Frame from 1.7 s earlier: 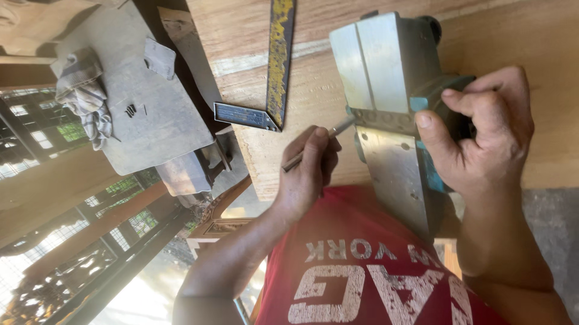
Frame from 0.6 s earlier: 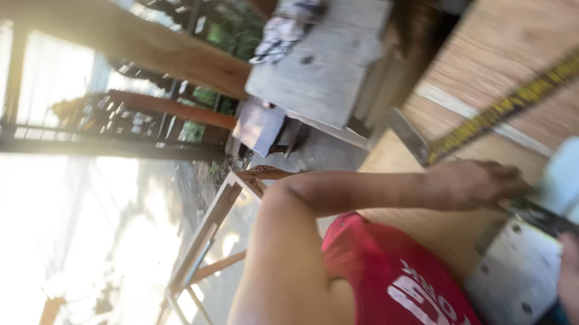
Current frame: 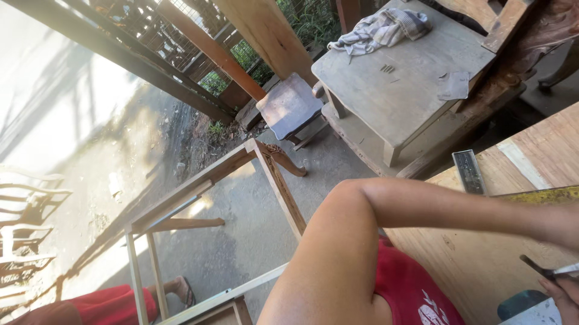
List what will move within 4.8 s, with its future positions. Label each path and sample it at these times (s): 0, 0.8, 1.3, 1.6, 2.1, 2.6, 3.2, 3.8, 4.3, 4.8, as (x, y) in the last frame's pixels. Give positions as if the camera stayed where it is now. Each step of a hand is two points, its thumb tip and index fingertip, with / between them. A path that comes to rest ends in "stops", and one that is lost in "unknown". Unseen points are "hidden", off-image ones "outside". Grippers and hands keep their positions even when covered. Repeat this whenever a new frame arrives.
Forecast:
teal and silver electric planer: (538, 309) outside outside outside outside outside outside outside outside outside
metal T-handle socket wrench: (548, 273) (533, 285) (555, 305) (562, 290) (540, 282) (554, 302) outside outside outside outside
left hand: (573, 268)/(578, 266) (479, 322)/(495, 324) outside (562, 244)/(576, 253) (500, 275)/(509, 268) (576, 300)/(528, 308) outside outside outside/(574, 313) outside
right hand: (526, 274)/(526, 261) (544, 303)/(549, 295) (569, 318)/(568, 308) (577, 316)/outside outside outside outside outside outside outside

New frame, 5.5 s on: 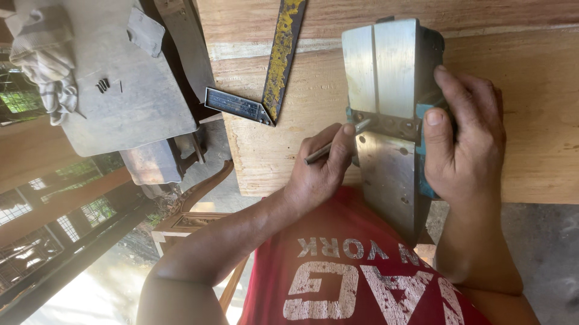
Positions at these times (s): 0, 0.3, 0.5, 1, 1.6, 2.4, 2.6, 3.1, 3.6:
metal T-handle socket wrench: (337, 144) (338, 148) (336, 145) (322, 140) (325, 139) (346, 143) (347, 147) (357, 160) (365, 152)
left hand: (348, 129)/(349, 156) (353, 133)/(349, 152) (353, 133)/(346, 148) (319, 125)/(325, 154) (328, 123)/(336, 154) (358, 130)/(358, 157) (362, 135)/(358, 157) (366, 142)/(371, 155) (384, 137)/(379, 154)

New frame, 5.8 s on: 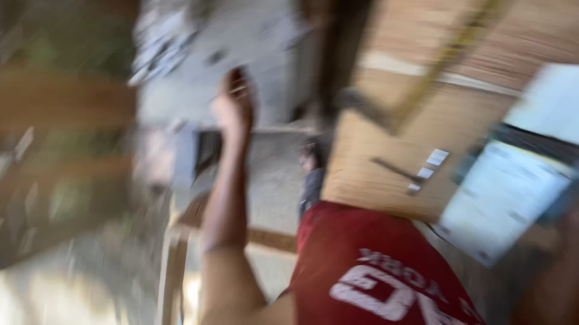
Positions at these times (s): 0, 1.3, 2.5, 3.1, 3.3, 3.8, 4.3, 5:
teal and silver electric planer: (525, 162) (525, 162) (530, 155) (539, 153) (543, 153) (543, 148) (551, 146) (551, 146)
dark blade clamp plate with holes: (536, 144) (536, 144) (536, 144) (536, 144) (536, 144) (536, 144) (536, 144) outside
silver planer blade: hidden outside (556, 138) (559, 136) (562, 136) (559, 138) (567, 132) (572, 128)
left hand: (247, 82)/(242, 72) outside (521, 127)/(524, 118) (514, 134)/(524, 125) (498, 137)/(533, 124) (495, 138)/(533, 127) (506, 134)/(547, 121) (526, 153)/(539, 144)

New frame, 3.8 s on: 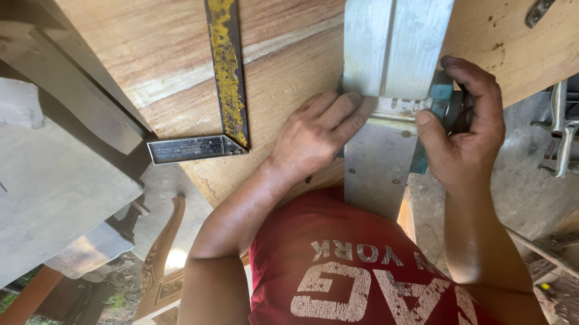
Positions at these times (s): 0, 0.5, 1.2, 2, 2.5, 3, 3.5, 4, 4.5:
dark blade clamp plate with holes: (539, 12) (539, 12) (520, 64) (420, 203) (413, 209) (396, 166) (399, 203) (383, 184) (398, 117)
left hand: (350, 125)/(371, 100) (356, 119)/(378, 96) (378, 153)/(383, 139) (383, 235)/(363, 255) (375, 240)/(358, 247) (361, 201)/(357, 172) (375, 232)/(369, 212) (351, 202)/(365, 190) (365, 142)/(373, 121)
right hand: (421, 108)/(455, 68) outside (554, 76)/(542, 71) (427, 209)/(441, 210) (409, 238)/(432, 231) (433, 184)/(427, 172) (406, 192)/(397, 189) (383, 194)/(385, 174) (455, 114)/(463, 105)

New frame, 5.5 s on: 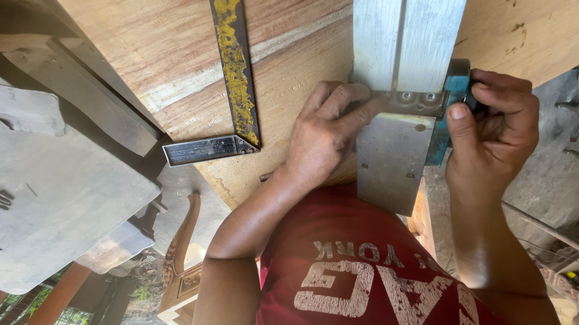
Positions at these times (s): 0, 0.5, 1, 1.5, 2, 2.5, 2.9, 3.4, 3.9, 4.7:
teal and silver electric planer: (405, 107) (409, 100) (413, 104) (414, 100) (414, 102) (416, 100) (416, 98) (419, 97) (423, 91) (412, 91)
dark blade clamp plate with holes: (406, 101) (407, 93) (407, 93) (408, 93) (408, 93) (409, 90) (410, 91) (412, 87) (416, 84) (404, 86)
left hand: (354, 121)/(384, 100) (362, 123)/(387, 94) (366, 120)/(383, 96) (354, 107)/(355, 97) (357, 102)/(357, 92) (358, 100)/(356, 92) (357, 99)/(357, 92) (359, 98)/(359, 90) (358, 100)/(357, 90) (366, 105)/(379, 83)
right hand: (455, 105)/(478, 98) (447, 106)/(485, 95) (454, 107)/(494, 96) (454, 105)/(494, 94) (451, 104)/(493, 96) (457, 96)/(497, 89) (456, 97)/(498, 88) (461, 93)/(500, 83) (472, 95)/(503, 77) (464, 76)/(483, 42)

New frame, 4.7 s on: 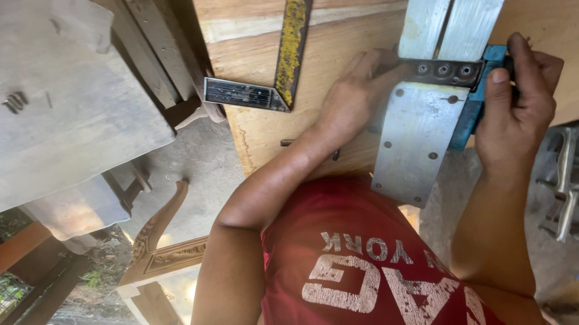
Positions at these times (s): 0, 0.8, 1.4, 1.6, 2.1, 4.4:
teal and silver electric planer: (436, 90) (439, 93) (438, 92) (438, 89) (440, 87) (403, 76)
dark blade clamp plate with holes: (438, 72) (441, 81) (442, 79) (441, 77) (443, 75) (407, 55)
left hand: (399, 86)/(417, 65) (397, 90)/(424, 68) (395, 87)/(419, 67) (395, 85)/(419, 61) (396, 86)/(424, 59) (70, 85)/(62, 82)
right hand: (489, 75)/(511, 49) (479, 87)/(508, 65) (476, 91)/(507, 65) (476, 91)/(505, 63) (479, 94)/(507, 72) (427, 64)/(447, 40)

